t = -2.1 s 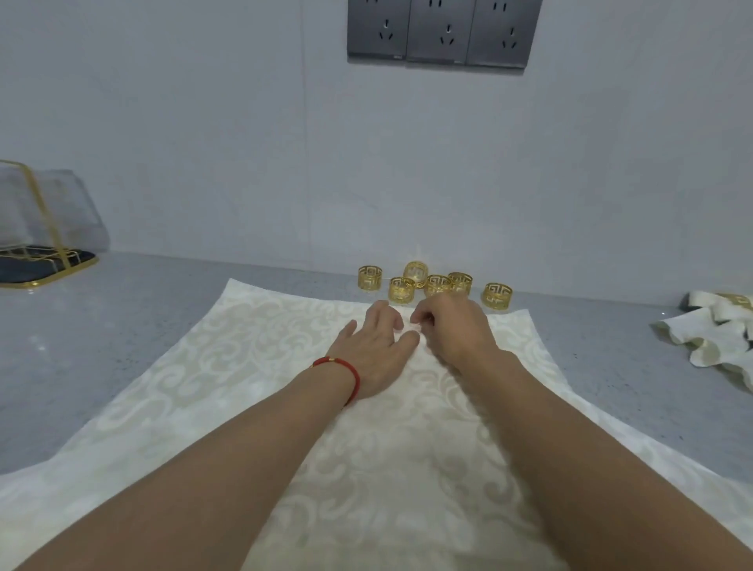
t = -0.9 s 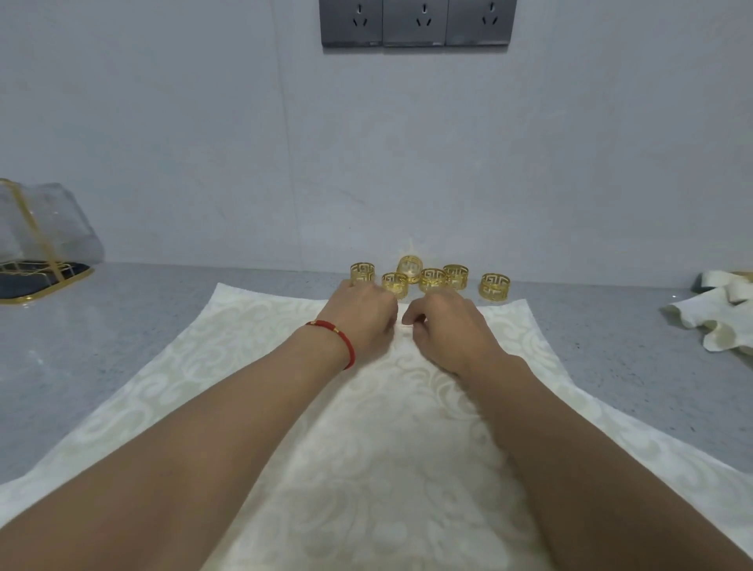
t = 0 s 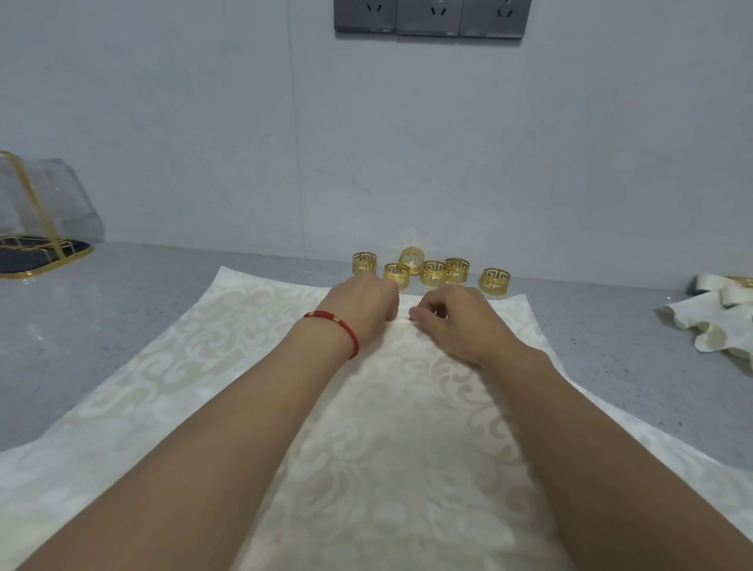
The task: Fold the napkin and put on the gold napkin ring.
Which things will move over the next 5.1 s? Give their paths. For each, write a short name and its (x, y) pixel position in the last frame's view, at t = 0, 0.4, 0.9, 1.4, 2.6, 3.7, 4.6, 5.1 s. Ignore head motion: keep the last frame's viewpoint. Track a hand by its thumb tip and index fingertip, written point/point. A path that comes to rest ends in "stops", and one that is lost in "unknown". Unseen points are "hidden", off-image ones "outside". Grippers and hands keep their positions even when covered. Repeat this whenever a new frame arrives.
cream patterned napkin: (400, 430) (399, 431) (395, 435) (401, 432) (396, 434) (403, 437) (393, 457) (395, 453)
left hand: (366, 308)/(389, 316) (361, 312)/(378, 321) (363, 311)/(379, 310) (351, 311)/(375, 319) (342, 337)/(367, 343) (323, 350)/(340, 354) (309, 368)/(334, 383) (319, 381)/(328, 383)
right hand: (418, 312)/(420, 325) (426, 319)/(423, 322) (431, 325)/(421, 322) (446, 335)/(431, 330) (447, 336)/(446, 338) (465, 362)/(464, 365) (470, 381)/(474, 387) (468, 376)/(463, 378)

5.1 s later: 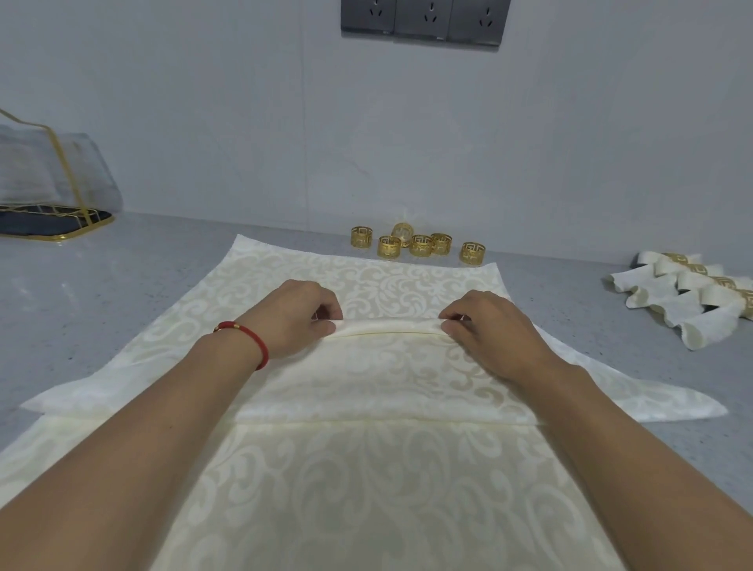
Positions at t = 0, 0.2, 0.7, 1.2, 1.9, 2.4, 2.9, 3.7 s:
cream patterned napkin: (388, 374) (387, 373) (388, 371) (389, 358) (386, 354) (387, 357) (391, 362) (390, 375)
left hand: (330, 320)/(337, 322) (334, 321)/(338, 324) (312, 330)/(335, 333) (329, 311)/(336, 313) (328, 318)/(335, 320) (327, 326)/(337, 331) (321, 332)/(337, 332) (312, 373)/(328, 382)
right hand: (445, 318)/(442, 321) (445, 321)/(445, 322) (465, 339)/(444, 336) (450, 330)/(451, 328) (446, 329)/(445, 330) (442, 335)/(443, 337) (456, 350)/(449, 351) (467, 389)/(460, 386)

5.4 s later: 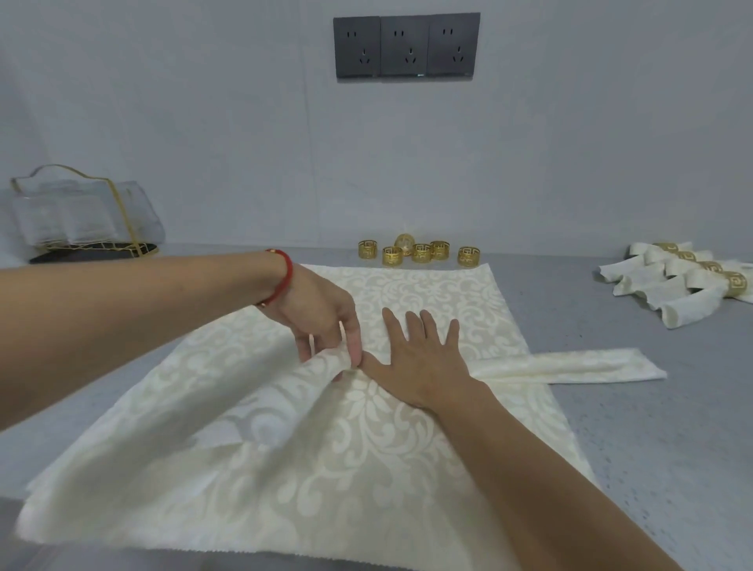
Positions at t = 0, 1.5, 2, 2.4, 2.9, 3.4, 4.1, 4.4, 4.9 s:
cream patterned napkin: (359, 365) (406, 366) (393, 368) (397, 369) (393, 357) (393, 348) (405, 347) (391, 315) (380, 297)
left hand: (329, 363)/(344, 365) (369, 360)/(354, 355) (368, 357)/(355, 363) (390, 356)/(382, 348) (391, 362)/(386, 343) (383, 348)/(383, 346) (391, 350)/(399, 330) (371, 321)/(366, 302) (354, 301)/(350, 298)
right hand: (357, 349)/(389, 307) (448, 351)/(428, 355) (405, 360)/(437, 352) (401, 358)/(433, 351) (406, 357)/(399, 348) (401, 350)/(395, 334) (405, 347)/(391, 340) (422, 284)/(419, 294) (476, 272)/(473, 256)

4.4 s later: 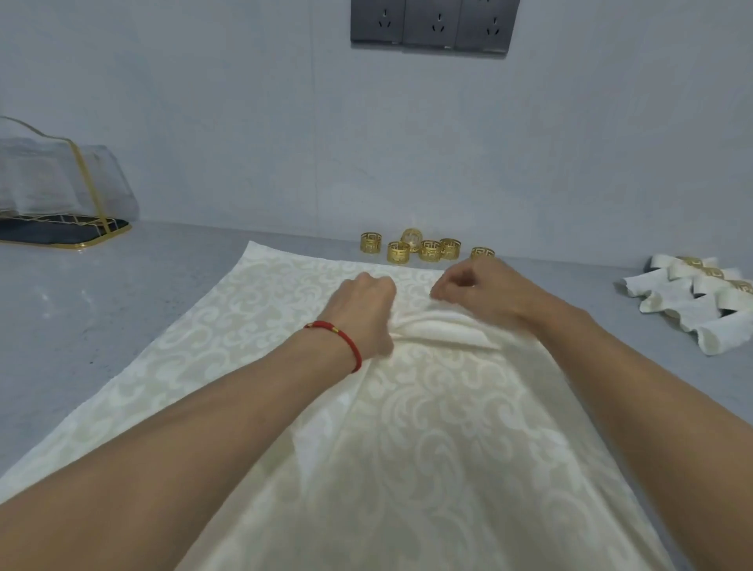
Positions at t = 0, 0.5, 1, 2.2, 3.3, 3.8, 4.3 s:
cream patterned napkin: (406, 326) (391, 302) (388, 297) (405, 310) (441, 306) (468, 319) (476, 332)
gold napkin ring: (482, 252) (476, 257) (533, 251) (511, 335) (479, 306) (504, 320) (510, 334)
left hand: (380, 332)/(379, 311) (360, 305)/(357, 303) (353, 318)/(353, 307) (364, 316)/(361, 310) (404, 317)/(413, 315) (424, 310)/(434, 332) (430, 323)/(441, 343)
right hand: (441, 291)/(437, 302) (490, 276)/(486, 258) (533, 242)/(531, 265) (507, 346)/(503, 317) (479, 307)/(488, 317) (508, 326)/(497, 327) (497, 338)/(491, 335)

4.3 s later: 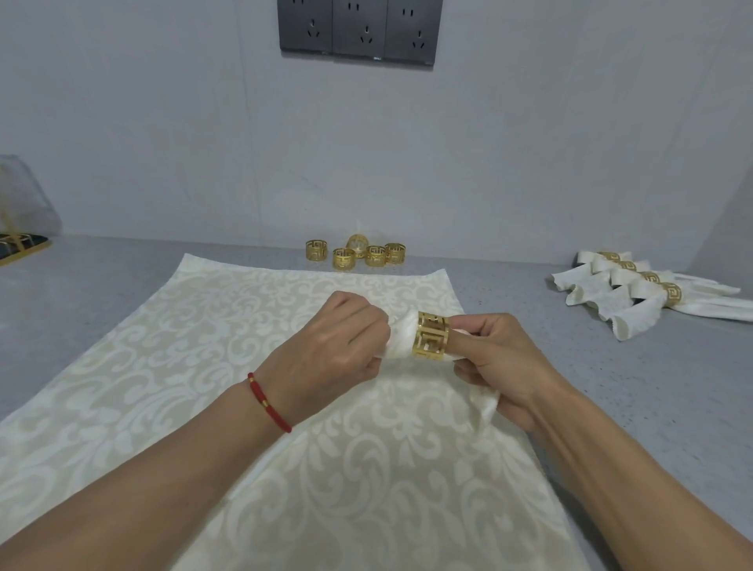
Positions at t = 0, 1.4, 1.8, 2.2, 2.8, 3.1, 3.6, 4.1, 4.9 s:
cream patterned napkin: (402, 334) (363, 330) (370, 326) (369, 324) (491, 311) (618, 343) (664, 319) (643, 312) (653, 317)
gold napkin ring: (431, 334) (386, 326) (401, 328) (403, 326) (563, 306) (685, 342) (721, 318) (691, 308) (708, 313)
left hand: (358, 329)/(368, 348) (396, 341)/(388, 302) (378, 356)/(385, 298) (395, 341)/(398, 312) (523, 307)/(506, 301) (648, 347)/(627, 341) (678, 304)/(662, 295) (664, 298)/(639, 287) (433, 430)/(466, 448)
right hand: (421, 339)/(418, 336) (424, 311)/(427, 332) (432, 306)/(445, 337) (428, 318)/(428, 317) (591, 281)/(586, 299) (714, 330)/(736, 356) outside (735, 348)/(748, 321) (497, 510)/(495, 484)

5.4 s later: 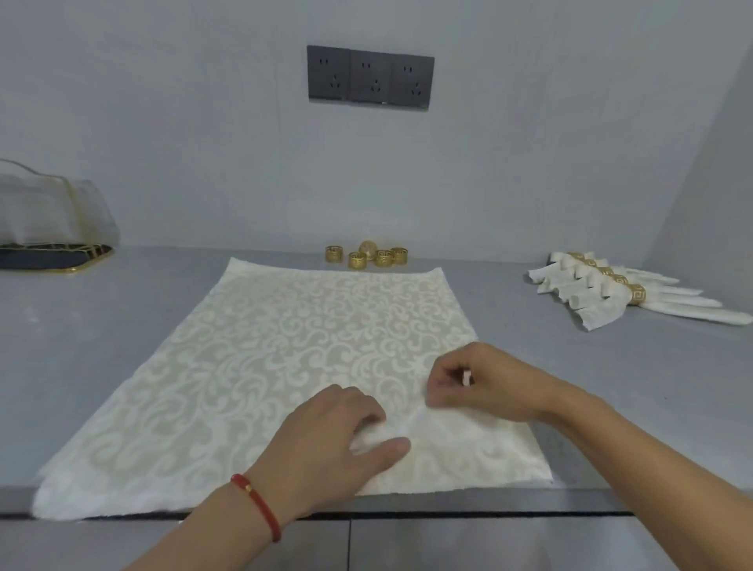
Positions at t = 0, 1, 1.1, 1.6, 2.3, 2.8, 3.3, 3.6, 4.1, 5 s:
cream patterned napkin: (324, 365) (361, 377) (356, 388) (337, 375) (335, 374) (336, 372) (334, 371) (334, 375) (332, 375) (337, 369)
left hand: (407, 439)/(389, 423) (348, 390)/(322, 416) (317, 386)/(289, 415) (266, 343)/(235, 361) (330, 324)/(335, 304) (336, 310)/(337, 304) (338, 308)/(336, 309) (337, 309)/(334, 304) (309, 292)/(314, 292) (315, 288)/(326, 291)
right hand: (425, 397)/(434, 401) (476, 414)/(521, 440) (453, 411)/(469, 430) (379, 319)/(427, 333) (342, 328)/(344, 322) (342, 322)/(347, 325) (355, 297)/(352, 293) (345, 285)/(343, 288) (356, 296)/(347, 300) (346, 288)/(337, 289)

